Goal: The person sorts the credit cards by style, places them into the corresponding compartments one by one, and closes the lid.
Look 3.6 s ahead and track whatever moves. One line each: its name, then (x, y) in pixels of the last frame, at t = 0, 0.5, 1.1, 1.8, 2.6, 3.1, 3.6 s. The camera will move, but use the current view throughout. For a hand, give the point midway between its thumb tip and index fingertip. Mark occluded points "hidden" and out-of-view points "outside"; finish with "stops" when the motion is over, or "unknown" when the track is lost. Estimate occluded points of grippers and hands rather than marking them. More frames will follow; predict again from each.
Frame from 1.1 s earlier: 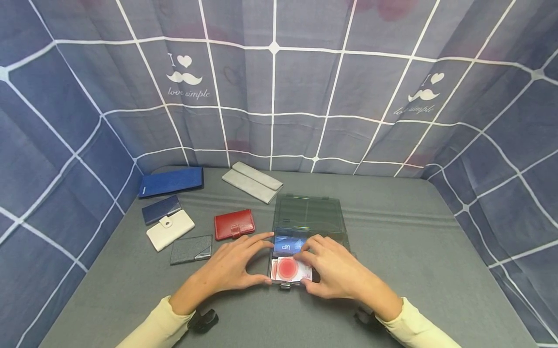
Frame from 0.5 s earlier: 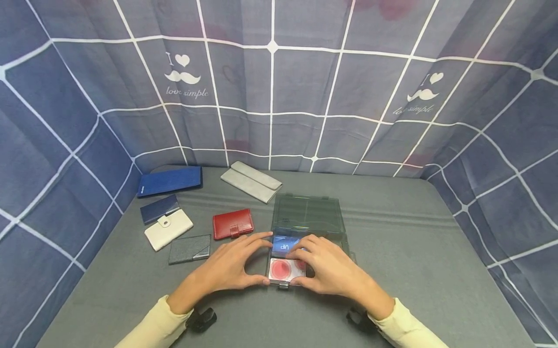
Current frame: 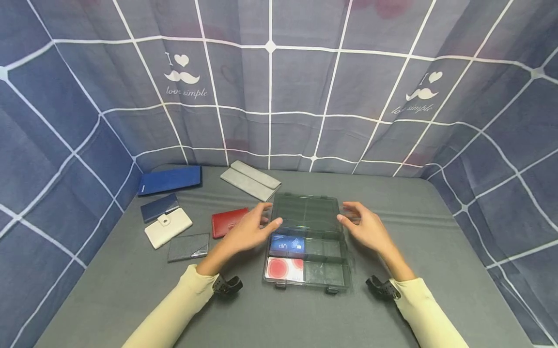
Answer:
translucent dark green compartment box with hinged lid: (306, 238) (307, 235) (308, 243) (309, 256) stops
left hand: (274, 215) (273, 205) (275, 218) (277, 282) (281, 274) stops
right hand: (339, 212) (345, 209) (351, 224) (347, 277) (338, 288) (332, 284) (326, 286)

